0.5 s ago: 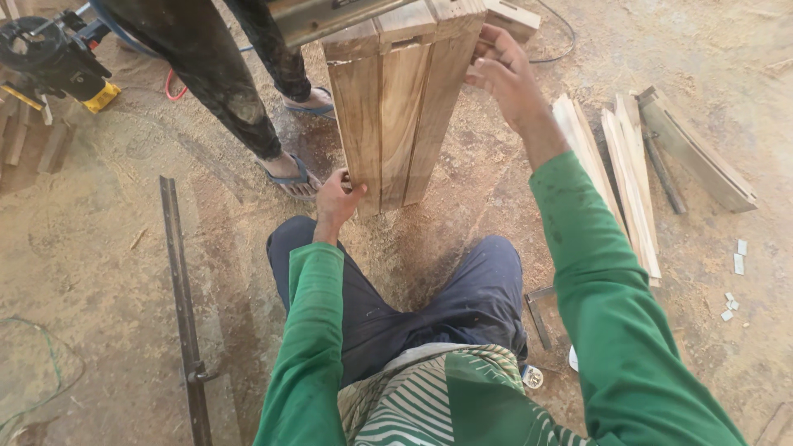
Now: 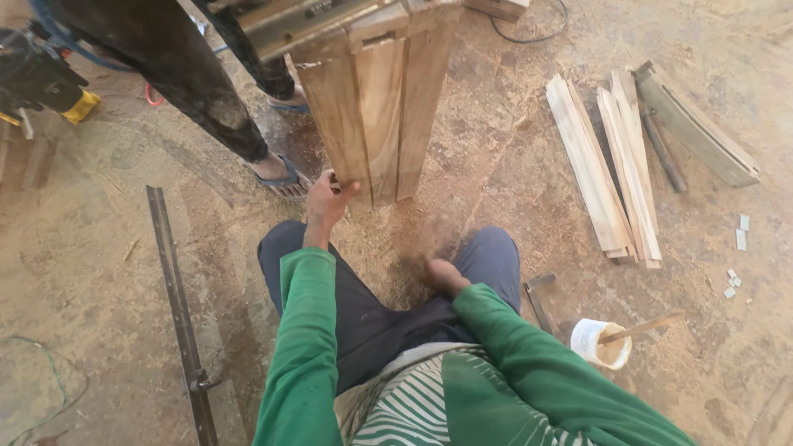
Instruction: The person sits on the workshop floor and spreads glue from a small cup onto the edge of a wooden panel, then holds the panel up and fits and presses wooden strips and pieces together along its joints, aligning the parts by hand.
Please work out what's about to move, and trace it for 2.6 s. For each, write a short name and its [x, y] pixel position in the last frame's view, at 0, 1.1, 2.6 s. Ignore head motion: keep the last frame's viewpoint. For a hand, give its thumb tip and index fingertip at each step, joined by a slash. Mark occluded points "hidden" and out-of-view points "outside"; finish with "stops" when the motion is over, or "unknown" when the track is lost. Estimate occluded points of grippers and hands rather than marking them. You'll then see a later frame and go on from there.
wooden panel assembly: [375, 109] [377, 103] outside
left hand: [361, 181]/[343, 169] [359, 184]/[339, 170] [325, 309]/[289, 275]
right hand: [411, 265]/[415, 248] [400, 278]/[398, 267] [512, 364]/[533, 283]

